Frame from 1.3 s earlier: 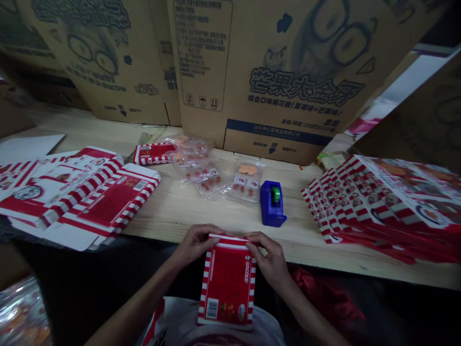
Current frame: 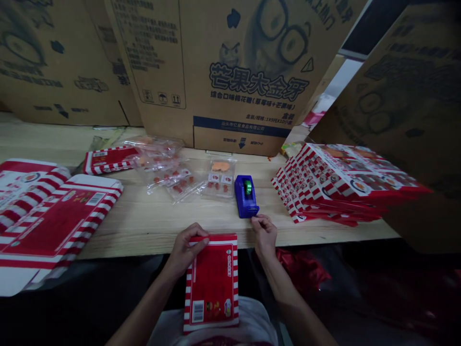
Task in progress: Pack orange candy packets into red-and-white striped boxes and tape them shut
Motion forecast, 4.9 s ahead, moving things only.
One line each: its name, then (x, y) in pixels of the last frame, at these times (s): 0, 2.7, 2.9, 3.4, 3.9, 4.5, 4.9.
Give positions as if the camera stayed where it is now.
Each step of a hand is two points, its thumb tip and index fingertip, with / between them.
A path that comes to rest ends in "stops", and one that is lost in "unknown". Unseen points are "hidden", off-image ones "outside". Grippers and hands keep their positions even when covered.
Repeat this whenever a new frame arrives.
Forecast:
red-and-white striped box: (212, 282) (392, 156) stops
red-and-white striped box: (61, 224) (143, 217) (194, 232) (201, 245) (214, 236) (211, 267) (210, 272)
left hand: (208, 239)/(205, 242) (143, 238)/(113, 193) (197, 250)/(177, 204) (197, 233)/(195, 231) (199, 243)/(201, 244) (195, 239)/(192, 217) (196, 225)/(192, 219)

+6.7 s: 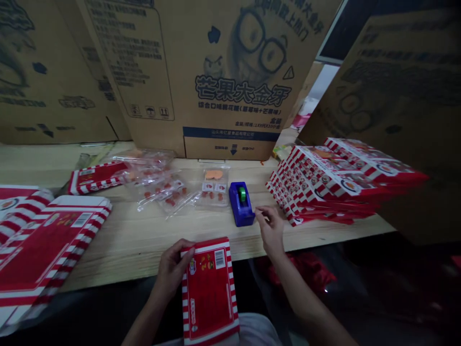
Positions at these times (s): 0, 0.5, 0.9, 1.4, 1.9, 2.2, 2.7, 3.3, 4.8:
red-and-white striped box: (209, 291) (208, 291) (212, 285) (176, 318) (179, 317) (167, 256) (170, 255) (164, 250) (163, 256)
clear packet of orange candy: (214, 186) (214, 186) (214, 186) (214, 186) (214, 186) (214, 186) (215, 175) (242, 231) (205, 244)
left hand: (194, 250)/(194, 251) (194, 248)/(196, 244) (197, 242)/(199, 239) (206, 249)/(207, 250) (193, 258)/(197, 259) (122, 247)/(117, 245) (158, 296)/(175, 234) (164, 275)/(173, 228) (173, 279)/(177, 231)
right hand: (255, 213)/(253, 213) (251, 214)/(250, 217) (253, 225)/(252, 229) (209, 258)/(218, 260) (207, 259)/(200, 264) (216, 177)/(223, 177) (218, 154)/(220, 156) (245, 202)/(247, 194) (201, 262)/(206, 242)

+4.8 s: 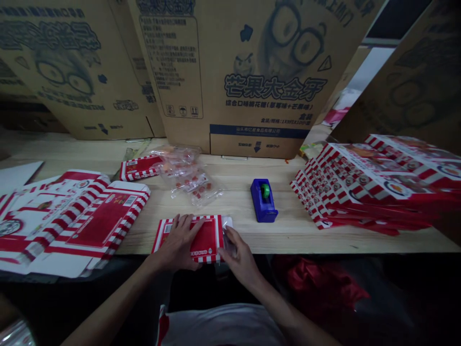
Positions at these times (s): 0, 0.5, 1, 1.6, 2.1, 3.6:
red-and-white striped box: (192, 238) (226, 265) (232, 283) (229, 285) stops
left hand: (198, 259)/(203, 219) (218, 246)/(208, 220) (223, 260)/(218, 238) (213, 240)/(207, 238) (212, 242)/(214, 246) (218, 243)/(222, 246)
right hand: (224, 248)/(229, 231) (244, 238)/(253, 229) (250, 246)/(247, 241) (242, 238)/(241, 232) (235, 242)/(233, 241) (271, 206)/(270, 210)

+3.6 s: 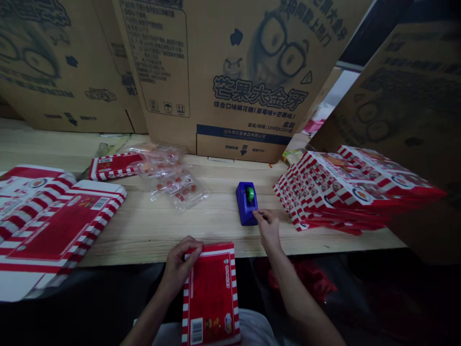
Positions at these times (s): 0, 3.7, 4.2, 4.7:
red-and-white striped box: (61, 231) (66, 226) (68, 227) (25, 219)
left hand: (200, 248)/(204, 251) (97, 229)/(58, 207) (99, 231)/(66, 208) (52, 226)/(9, 195)

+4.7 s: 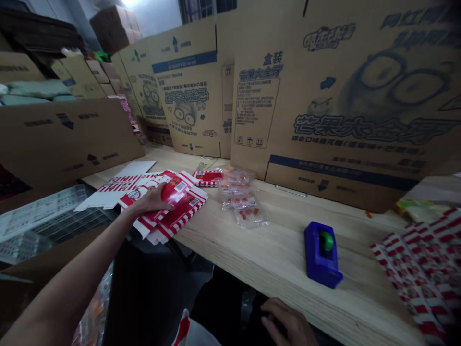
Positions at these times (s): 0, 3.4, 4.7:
red-and-white striped box: (169, 197) (257, 285) (252, 299)
left hand: (174, 206)/(165, 183) (246, 274)/(246, 265) (239, 266)/(238, 256)

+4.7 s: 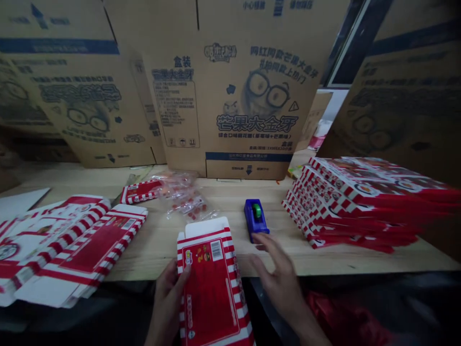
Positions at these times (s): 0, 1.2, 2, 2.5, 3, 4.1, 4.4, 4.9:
red-and-white striped box: (211, 288) (214, 303) (217, 307) (217, 303) (218, 305) (219, 304) (214, 290) (187, 307)
left hand: (193, 266)/(192, 257) (199, 248)/(199, 244) (203, 259)/(206, 259) (204, 252)/(203, 257) (204, 256)/(203, 264) (211, 257)/(209, 255) (208, 243)/(207, 243) (220, 263)/(220, 263)

